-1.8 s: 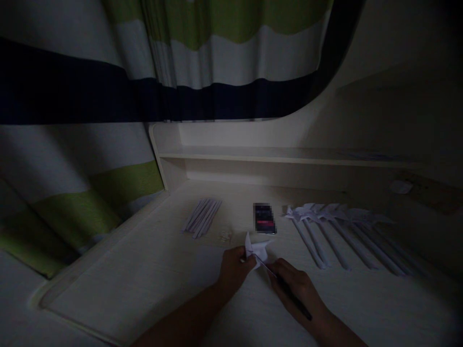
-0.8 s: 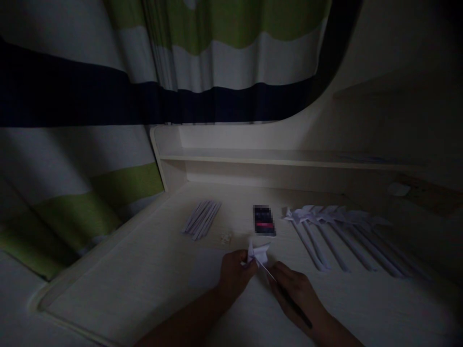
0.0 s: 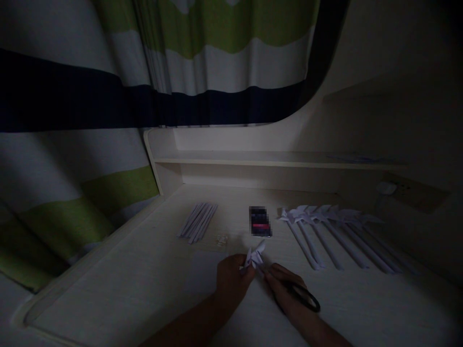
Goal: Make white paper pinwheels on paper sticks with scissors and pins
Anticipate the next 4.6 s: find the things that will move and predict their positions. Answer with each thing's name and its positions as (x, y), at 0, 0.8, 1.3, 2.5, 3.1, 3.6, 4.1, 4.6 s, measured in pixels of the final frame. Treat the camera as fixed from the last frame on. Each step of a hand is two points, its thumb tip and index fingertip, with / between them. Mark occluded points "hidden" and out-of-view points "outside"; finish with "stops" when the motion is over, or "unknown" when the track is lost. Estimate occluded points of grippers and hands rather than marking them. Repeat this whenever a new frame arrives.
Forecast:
black-handled scissors: (283, 284) (281, 291) (283, 298) (283, 300) (284, 289) (286, 292) (284, 288) (283, 299)
left hand: (249, 264)/(250, 267) (248, 266)/(250, 269) (250, 271)/(250, 276) (250, 270)/(250, 275) (246, 268)/(251, 268) (247, 268)/(250, 271) (247, 266)/(252, 266) (247, 268)/(250, 272)
right hand: (267, 274)/(270, 294) (266, 280)/(260, 287) (271, 286)/(260, 279) (271, 289)/(258, 277) (267, 279)/(260, 286) (268, 280)/(260, 282) (266, 276)/(262, 292) (270, 287)/(258, 275)

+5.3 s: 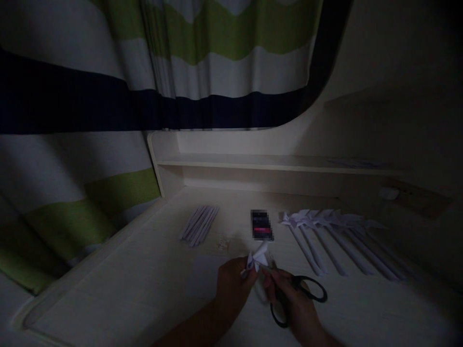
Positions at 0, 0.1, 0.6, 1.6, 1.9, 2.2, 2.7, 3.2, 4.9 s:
white paper pinwheel head: (258, 258) (256, 259) (261, 261) (254, 259) (252, 259) (254, 260) (254, 260) (248, 254) (196, 226)
black-handled scissors: (283, 286) (283, 287) (283, 289) (283, 291) (284, 289) (285, 290) (281, 286) (282, 295) (242, 254)
left hand: (252, 267)/(255, 269) (251, 267)/(254, 270) (253, 269)/(258, 271) (252, 264)/(254, 270) (253, 265)/(255, 273) (253, 266)/(254, 274) (252, 266)/(255, 272) (245, 256)/(246, 264) (193, 230)/(196, 236)
right hand: (275, 272)/(267, 289) (273, 272)/(267, 289) (274, 277)/(266, 292) (266, 283)/(264, 295) (268, 278)/(269, 296) (268, 281)/(266, 294) (268, 271)/(264, 287) (268, 286)/(258, 280) (224, 248)/(223, 249)

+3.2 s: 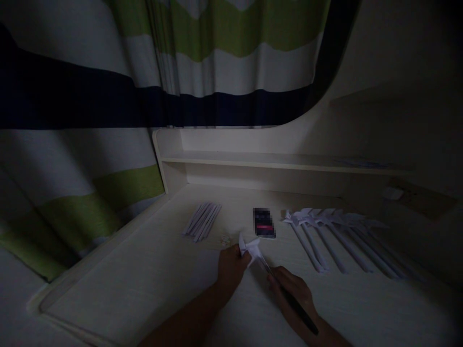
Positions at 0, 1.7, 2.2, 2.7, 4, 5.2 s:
white paper pinwheel head: (250, 249) (199, 222) (201, 220) (213, 225) (254, 252) (260, 251)
black-handled scissors: (283, 289) (240, 251) (240, 249) (246, 240) stops
small pin: hidden hidden (227, 238) (236, 230) hidden hidden
left hand: (247, 251)/(248, 259) (197, 225)/(200, 231) (198, 225)/(201, 232) (210, 229)/(212, 235) (255, 259)/(257, 261) (255, 261)/(256, 260)
right hand: (270, 279)/(260, 274) (227, 243)/(226, 245) (230, 240)/(227, 239) (241, 234)/(239, 232) (264, 264)/(260, 265) (263, 265)/(257, 263)

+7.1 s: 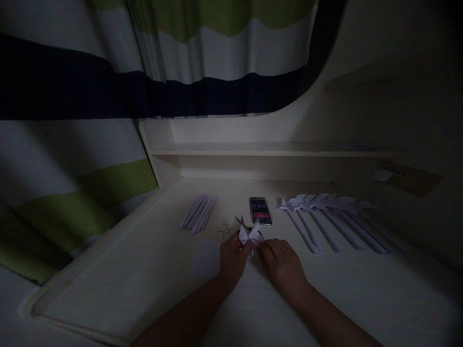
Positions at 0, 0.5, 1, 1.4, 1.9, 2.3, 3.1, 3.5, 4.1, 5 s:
white paper pinwheel head: (251, 235) (255, 239) (258, 239) (251, 236) (256, 240) (257, 240) (266, 247) (261, 241) (261, 238) (260, 237)
left hand: (250, 242)/(251, 241) (253, 244)/(252, 246) (256, 249)/(258, 247) (253, 241)/(252, 240) (260, 245)/(257, 241) (256, 239)/(254, 242) (262, 252)/(263, 246) (259, 246)/(257, 243) (259, 245)/(259, 235) (255, 242)/(258, 236)
right hand: (261, 250)/(258, 247) (262, 249)/(259, 254) (261, 246)/(257, 252) (272, 239)/(269, 238) (266, 244)/(263, 245) (266, 246)/(264, 236) (276, 241)/(274, 234) (270, 241)/(269, 232) (262, 252)/(266, 234) (264, 250)/(270, 236)

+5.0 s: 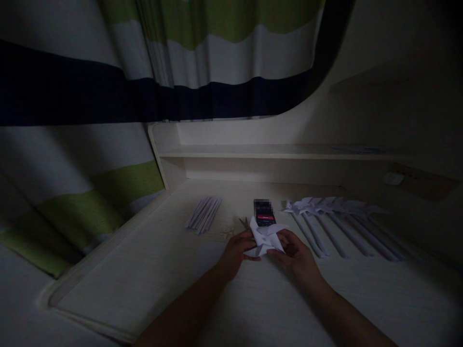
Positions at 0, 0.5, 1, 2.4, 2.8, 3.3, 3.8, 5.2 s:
white paper pinwheel head: (265, 239) (267, 249) (267, 249) (260, 248) (260, 245) (261, 249) (268, 243) (265, 246)
left hand: (259, 243)/(263, 238) (265, 251)/(266, 246) (263, 248)/(264, 244) (258, 239)/(253, 233) (257, 240)/(250, 231) (261, 243)/(256, 237) (259, 242)/(249, 227) (263, 252)/(254, 230)
right hand: (269, 252)/(274, 238) (275, 240)/(274, 232) (274, 242)/(271, 235) (272, 248)/(268, 245) (272, 245)/(270, 235) (268, 253)/(263, 249) (274, 243)/(273, 244) (275, 247)/(270, 244)

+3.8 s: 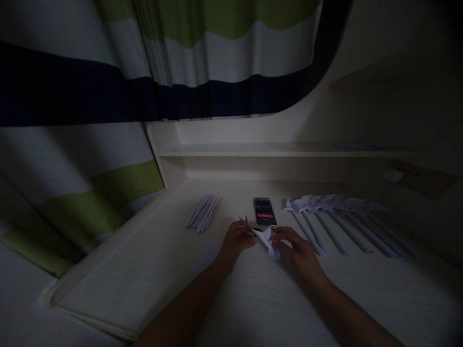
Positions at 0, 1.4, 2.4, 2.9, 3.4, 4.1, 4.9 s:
white paper pinwheel head: (267, 241) (264, 244) (280, 234) (276, 237) (279, 234) (278, 234) (282, 232)
rolled white paper stick: hidden hidden hidden (207, 214) (217, 197) (226, 215) (243, 273)
left hand: (258, 240)/(248, 225) (263, 250)/(254, 229) (205, 224)/(206, 221) (202, 226)/(205, 227) (218, 218)/(221, 219) (233, 221)/(232, 214) (251, 232)/(257, 233)
right hand: (273, 241)/(273, 242) (274, 245)/(269, 242) (286, 233)/(285, 232) (283, 236)/(282, 235) (284, 234)/(283, 234) stops

